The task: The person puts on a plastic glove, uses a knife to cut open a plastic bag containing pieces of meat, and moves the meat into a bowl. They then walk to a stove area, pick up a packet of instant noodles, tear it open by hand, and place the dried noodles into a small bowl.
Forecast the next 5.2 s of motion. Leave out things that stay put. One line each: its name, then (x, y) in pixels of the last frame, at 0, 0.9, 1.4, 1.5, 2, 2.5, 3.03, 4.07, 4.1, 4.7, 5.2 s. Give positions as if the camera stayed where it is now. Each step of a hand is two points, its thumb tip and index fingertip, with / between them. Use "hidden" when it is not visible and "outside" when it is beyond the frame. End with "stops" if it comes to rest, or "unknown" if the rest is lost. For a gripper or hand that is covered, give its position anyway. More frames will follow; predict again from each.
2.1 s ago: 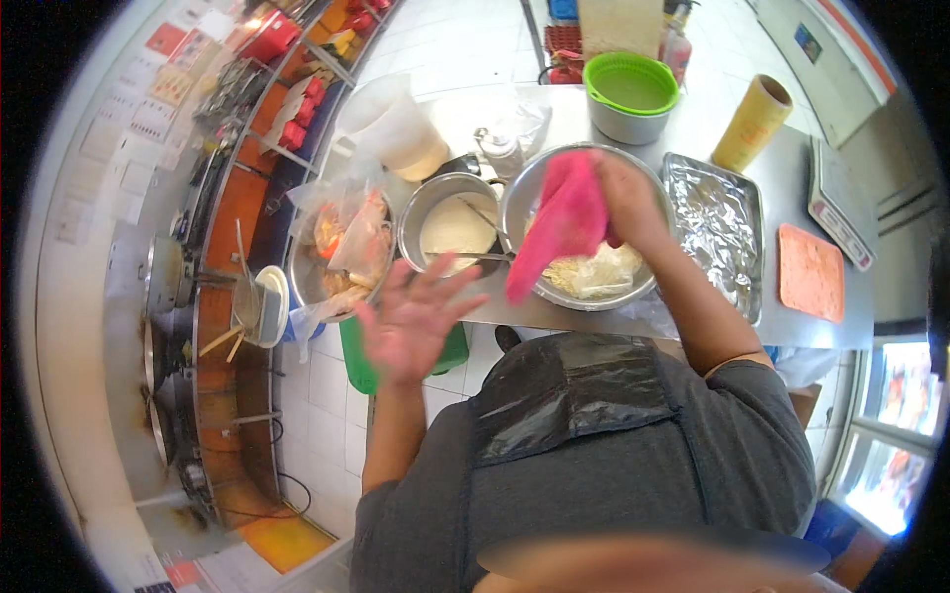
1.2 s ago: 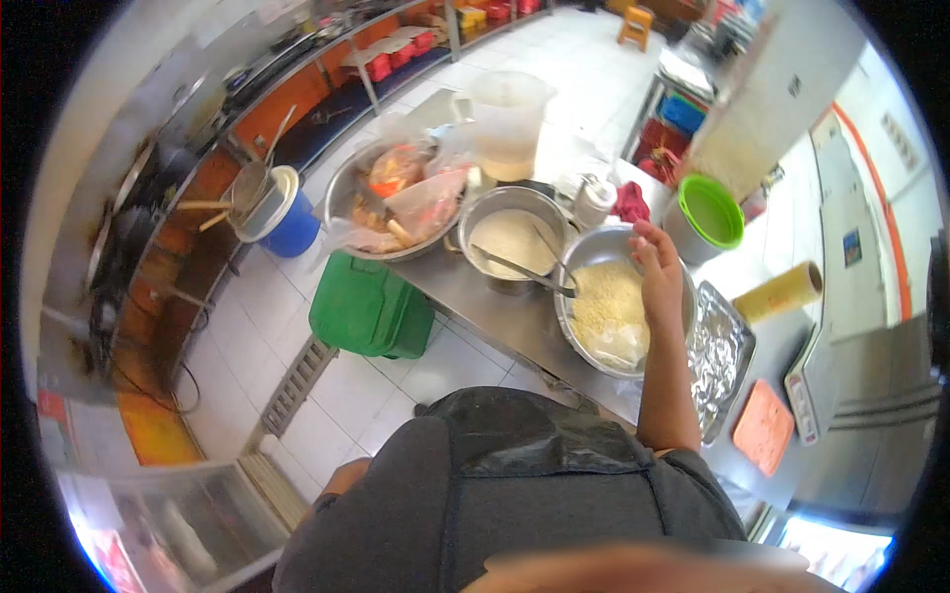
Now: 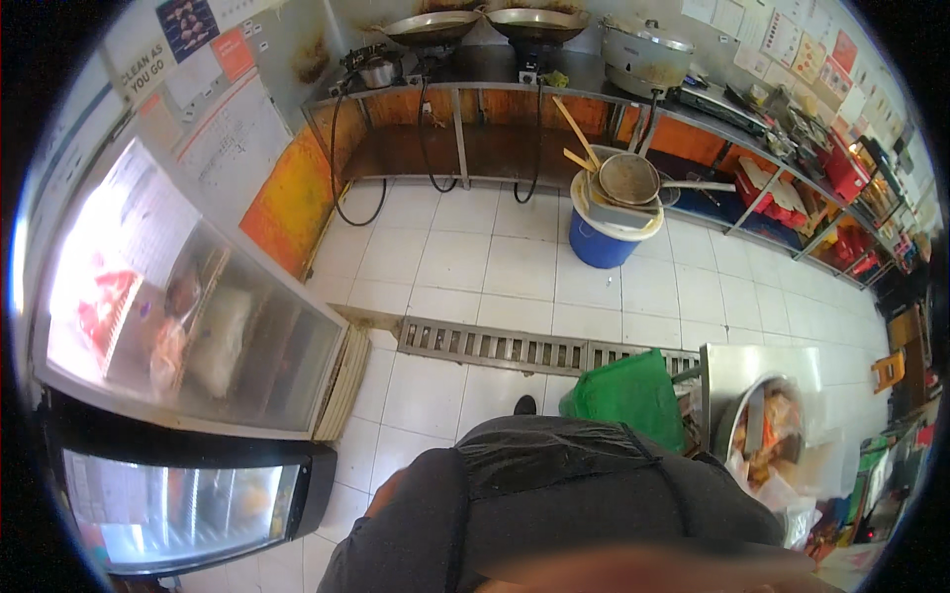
clear crumpled plastic bag: hidden hidden (736, 367) (736, 367) (736, 367) (733, 406) (729, 413) (736, 383) stops
left hand: (419, 482)/(409, 476) (416, 282)/(409, 283) (560, 227)/(557, 228) (588, 231)/(587, 231) (701, 344)/(706, 348) (698, 407)/(702, 410) (714, 437)/(710, 444) (684, 429)/(684, 434) (683, 428)/(683, 433) (726, 400)/(727, 406) (744, 283)/(749, 282)
right hand: (629, 447)/(629, 443) (641, 375)/(642, 378) (721, 358)/(732, 353) (729, 355)/(743, 354) (740, 366)/(756, 375) (736, 366)/(754, 370) (737, 363)/(757, 366) (736, 362)/(754, 366) (735, 362)/(753, 367) (730, 365)/(746, 370) (730, 372)/(744, 379)

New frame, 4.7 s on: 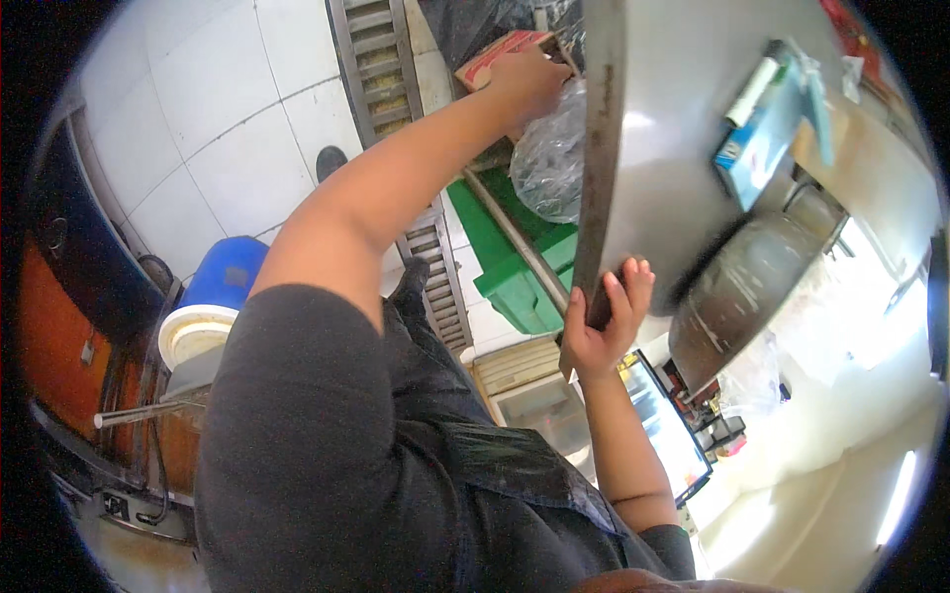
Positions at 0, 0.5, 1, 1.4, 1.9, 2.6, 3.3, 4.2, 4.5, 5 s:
instant noodle packet: hidden (300, 194) (118, 367) (54, 341) hidden hidden (76, 400) (211, 173) (175, 146) (45, 257)
instant noodle packet: hidden (264, 218) (89, 425) hidden hidden hidden hidden hidden hidden hidden
left hand: (540, 92)/(544, 72) (257, 255)/(204, 193) (124, 438)/(95, 423) (67, 398)/(68, 379) unknown
right hand: (577, 292)/(606, 273) (577, 262)/(605, 238) (510, 83)/(522, 37) outside unknown

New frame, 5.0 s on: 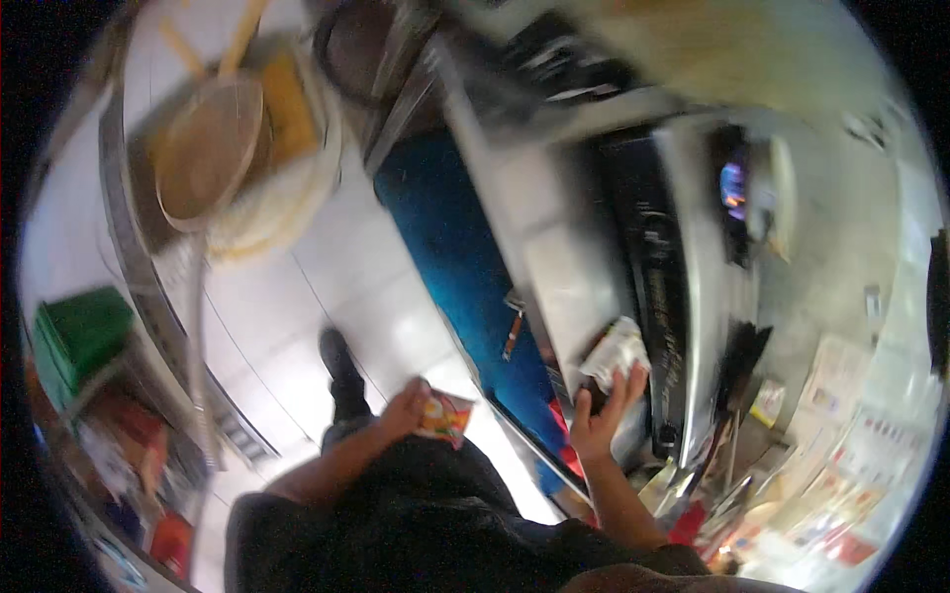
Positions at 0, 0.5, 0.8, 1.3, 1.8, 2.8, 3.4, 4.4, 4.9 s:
instant noodle packet: (442, 417) (460, 441) (551, 442) (630, 440) (712, 448) (644, 460) (632, 467) (649, 485) (663, 496)
left hand: (430, 398)/(425, 390) (458, 474)/(465, 452) (572, 462)/(565, 444) (662, 454)/(662, 440) (705, 485)/(726, 432) (663, 478)/(673, 465) (647, 489)/(670, 486) (666, 504)/(679, 500) (693, 491)/(706, 472)
right hand: (587, 392)/(619, 367) (564, 373)/(592, 343) (568, 379)/(602, 350) (637, 473)/(637, 445) (696, 488)/(721, 473) (672, 498)/(671, 494) (651, 506)/(653, 504) (686, 522)/(683, 514) (679, 535)/(675, 527)

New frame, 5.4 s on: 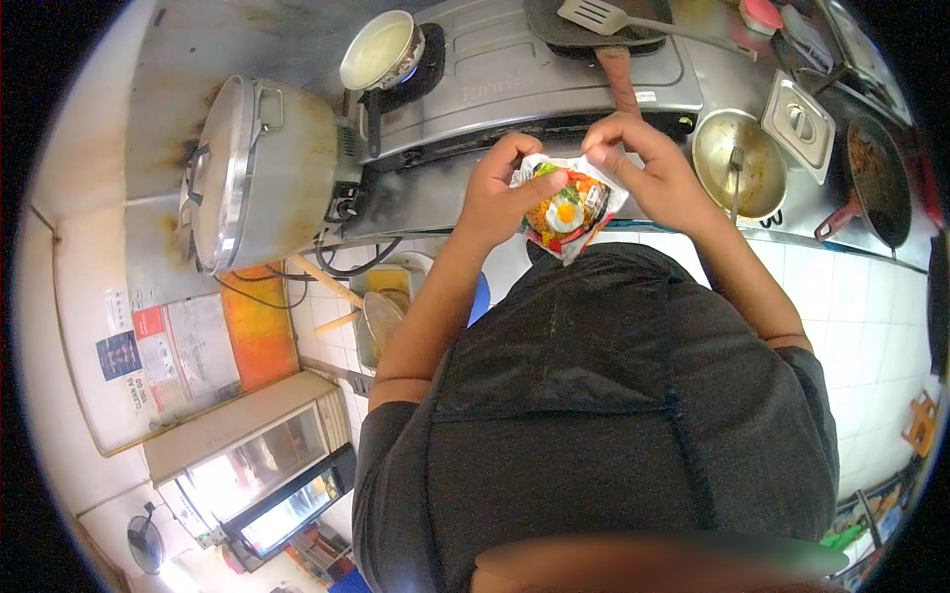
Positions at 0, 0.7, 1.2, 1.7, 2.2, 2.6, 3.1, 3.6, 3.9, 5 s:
instant noodle packet: (567, 206) (581, 167) (578, 164) (592, 174) (571, 182) (566, 201) (568, 200) (562, 193) (578, 214) (570, 202)
left hand: (559, 181)/(548, 162) (580, 195)/(573, 199) (550, 169)/(542, 151) (577, 177)/(577, 153) (565, 173)/(562, 168) (556, 171)/(551, 170) (547, 175)/(541, 169) (550, 173)/(543, 170) (573, 199)/(554, 192) (553, 196)/(533, 179)
right hand: (595, 166)/(591, 159) (584, 169)/(593, 157) (579, 178)/(582, 150) (593, 175)/(596, 159) (571, 197)/(585, 184) (587, 198)/(594, 190) (592, 203)/(599, 199) (580, 189)/(582, 179) (591, 203)/(597, 197) (601, 191)/(614, 167)

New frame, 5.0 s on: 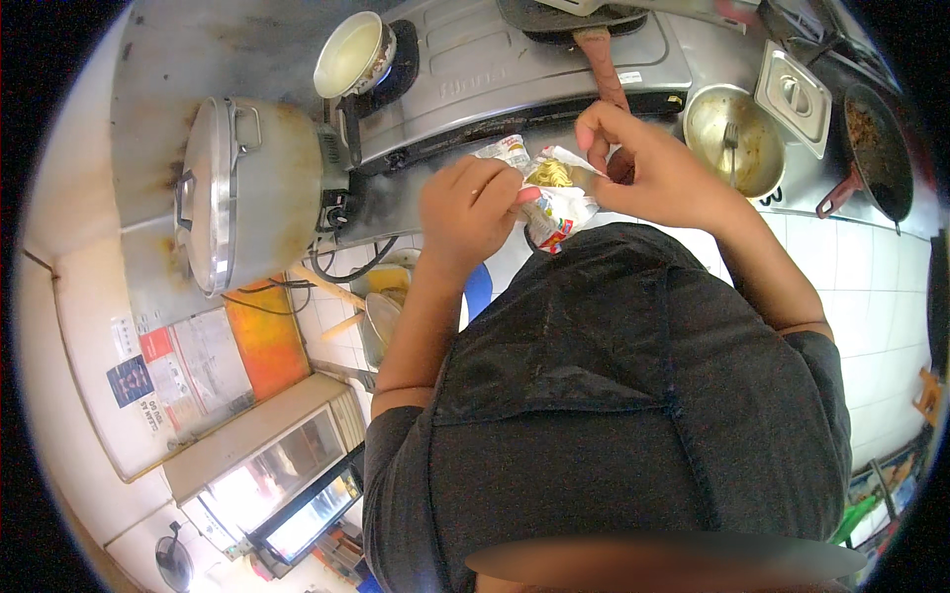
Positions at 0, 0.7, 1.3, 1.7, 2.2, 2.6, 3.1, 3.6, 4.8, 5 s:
instant noodle packet: (557, 200) (531, 186) (466, 134) (335, 81) (309, 66) (303, 60) (304, 61) (305, 60) (331, 50) (331, 60)
dried noodle block: (551, 175) (542, 171) hidden hidden hidden hidden hidden (302, 33) (331, 10) (325, 2)
left hand: (538, 194)/(516, 179) (578, 254)/(501, 113) (489, 165)/(421, 105) (379, 95)/(291, 84) (337, 75)/(281, 78) (343, 74)/(304, 57) (334, 79)/(276, 69) (335, 64)/(272, 65) (354, 75)/(304, 66) (351, 83)/(304, 74)
right hand: (588, 185)/(601, 159) (591, 171)/(575, 191) (495, 136)/(488, 117) (346, 62)/(338, 54) (311, 46)/(325, 37) (301, 56)/(298, 49) (295, 50)/(300, 48) (303, 35)/(299, 29) (320, 8)/outside outside

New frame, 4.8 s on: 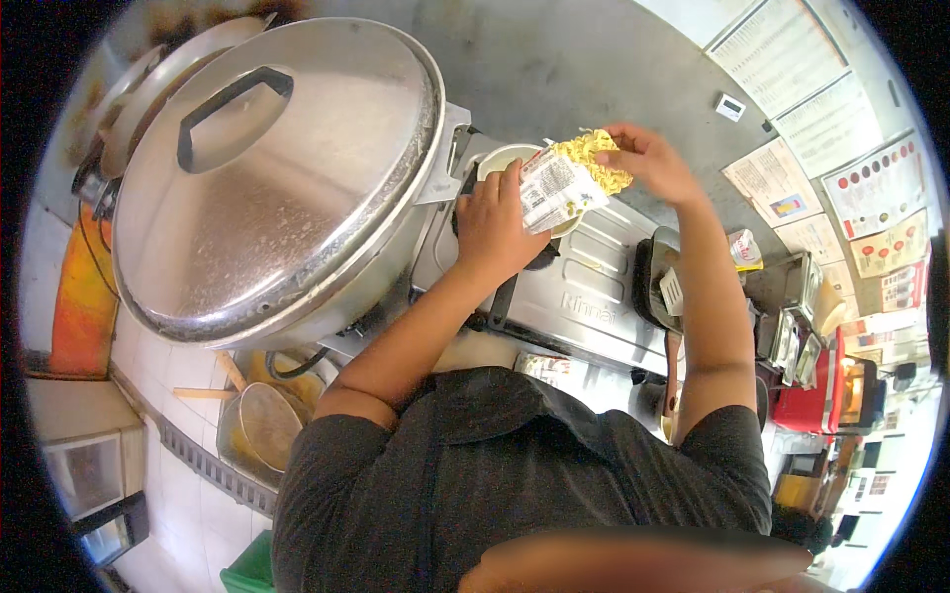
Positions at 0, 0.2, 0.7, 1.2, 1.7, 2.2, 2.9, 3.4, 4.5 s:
instant noodle packet: (558, 190) (541, 192) (518, 242) (534, 250) (565, 267) (535, 197) (541, 125) (591, 197) (574, 401)
dried noodle block: (595, 160) (600, 147) (544, 197) (527, 190) stops
seasoning sachets: hidden hidden hidden hidden hidden (631, 195) (646, 243) (670, 268) (592, 394)
left hand: (540, 227)/(516, 161) (527, 228)/(502, 164) (515, 277)/(484, 199) (534, 272)/(506, 200) (545, 281)/(556, 219) (517, 226)/(516, 157) (562, 172)/(563, 153) (568, 204)/(600, 162) (523, 387)/(539, 352)
right hand: (605, 156)/(599, 142) (624, 136)/(618, 125) (560, 179)/(564, 162) (580, 258)/(562, 250) (592, 274)/(588, 265) (647, 217)/(642, 214) (657, 266)/(650, 262) (677, 290)/(668, 292) (602, 401)/(615, 395)

